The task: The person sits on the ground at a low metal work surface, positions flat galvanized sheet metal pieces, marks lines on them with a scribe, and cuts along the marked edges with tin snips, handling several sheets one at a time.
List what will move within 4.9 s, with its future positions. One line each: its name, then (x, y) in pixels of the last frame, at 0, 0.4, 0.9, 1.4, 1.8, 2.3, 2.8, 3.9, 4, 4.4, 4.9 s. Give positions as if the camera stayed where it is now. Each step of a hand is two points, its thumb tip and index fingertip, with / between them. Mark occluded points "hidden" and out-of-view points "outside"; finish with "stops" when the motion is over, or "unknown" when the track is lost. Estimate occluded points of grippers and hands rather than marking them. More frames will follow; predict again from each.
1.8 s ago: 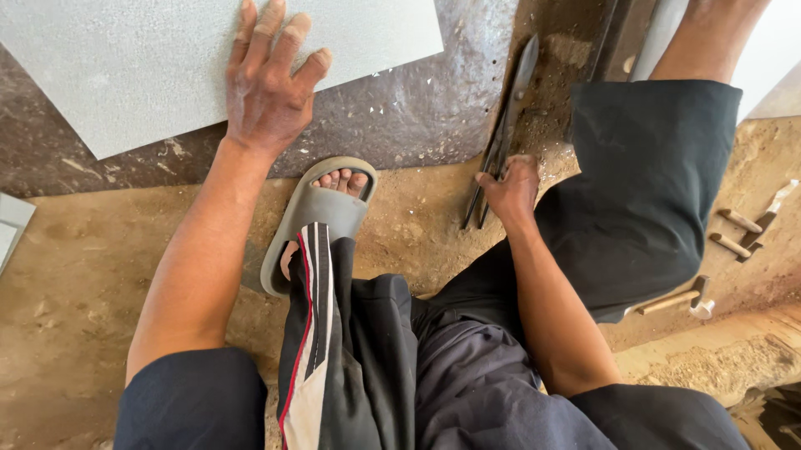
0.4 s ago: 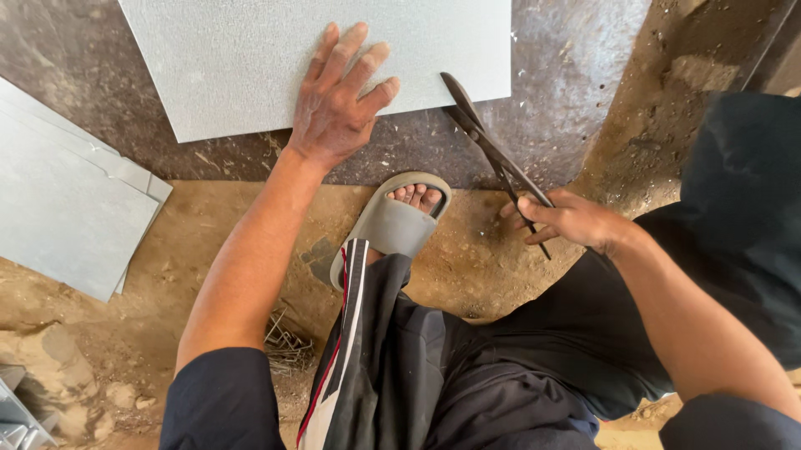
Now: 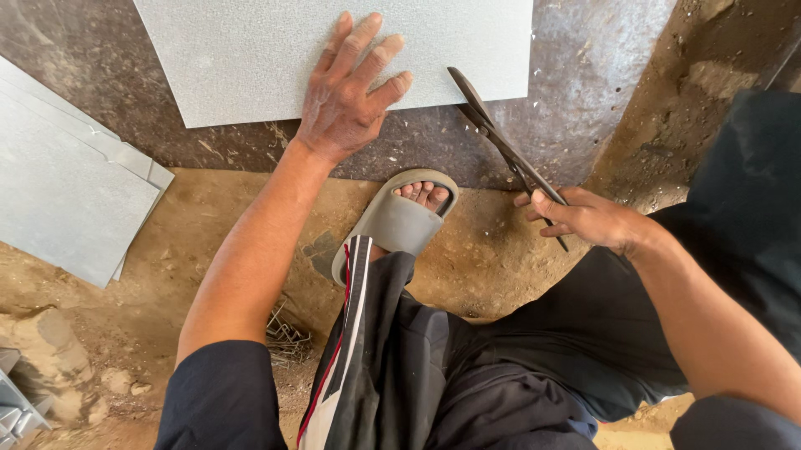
long dark tin snips: (513, 157) (514, 157) (515, 155) (531, 181) (546, 158) (545, 146) (547, 147) (468, 219) stops
rectangular galvanized metal sheet: (335, 13) (336, 5) (338, 7) (360, 9) (385, 11) (388, 7) (389, 11) outside outside outside outside
small shiny metal scribe: hidden hidden hidden hidden hidden hidden hidden hidden (564, 86) (551, 66) outside
left hand: (384, 79)/(403, 85) (389, 80)/(406, 83) (387, 85)/(405, 85) (451, 73)/(465, 68) (488, 73)/(500, 66) (488, 76)/(502, 67) (492, 78)/(505, 69) (485, 83)/(501, 56) (464, 103)/(473, 50) (295, 145)/(289, 136) (325, 96)/(325, 89)
right hand: (537, 193)/(524, 203) (531, 194)/(554, 220) (529, 193)/(540, 189) (514, 226)/(488, 220) (511, 187)/(482, 183) (505, 168)/(478, 189) (511, 159)/(490, 181) (502, 67)/(502, 68) (504, 67)/(507, 79) (506, 59)/(522, 51) outside

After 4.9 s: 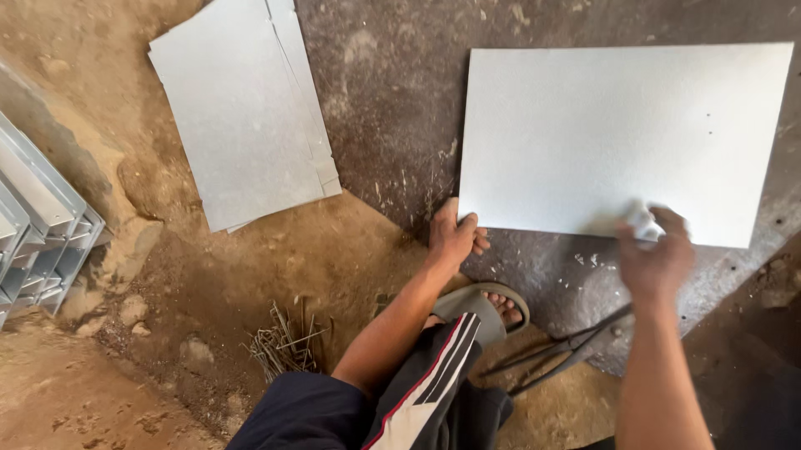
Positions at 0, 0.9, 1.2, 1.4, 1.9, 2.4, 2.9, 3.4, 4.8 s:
long dark tin snips: (586, 337) (588, 341) (614, 352) (616, 352) (568, 331) (547, 298) (554, 294) (557, 294) (568, 332)
rectangular galvanized metal sheet: (619, 141) (605, 177) (609, 181) (610, 181) (603, 192) (595, 197) (595, 200) (597, 198) (582, 179)
left hand: (474, 214)/(475, 210) (486, 233)/(461, 193) (484, 234)/(460, 194) (484, 233)/(459, 193) (482, 221)/(474, 215) (484, 220)/(483, 213) (486, 223)/(484, 211) (485, 222)/(484, 213) (553, 244)/(547, 225)
right hand: (624, 224)/(645, 218) (554, 347)/(590, 362) (585, 362)/(585, 366) (584, 382)/(579, 385) (565, 379)/(559, 378) (549, 338)/(557, 353) (554, 333)/(564, 331) (553, 326)/(575, 352) (531, 362)/(519, 348)

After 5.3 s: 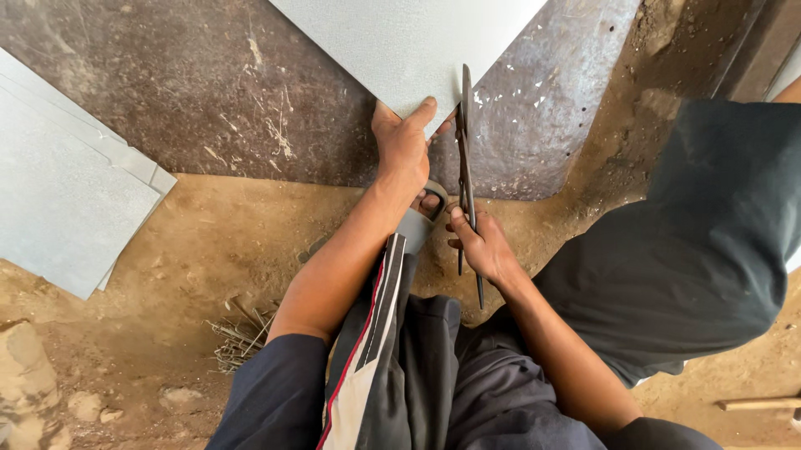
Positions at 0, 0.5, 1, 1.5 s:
long dark tin snips: (467, 177) (467, 174) (470, 172) (506, 203)
right hand: (456, 209)/(452, 212) (452, 206)/(460, 225) (455, 198)/(461, 202) (495, 232)/(474, 230)

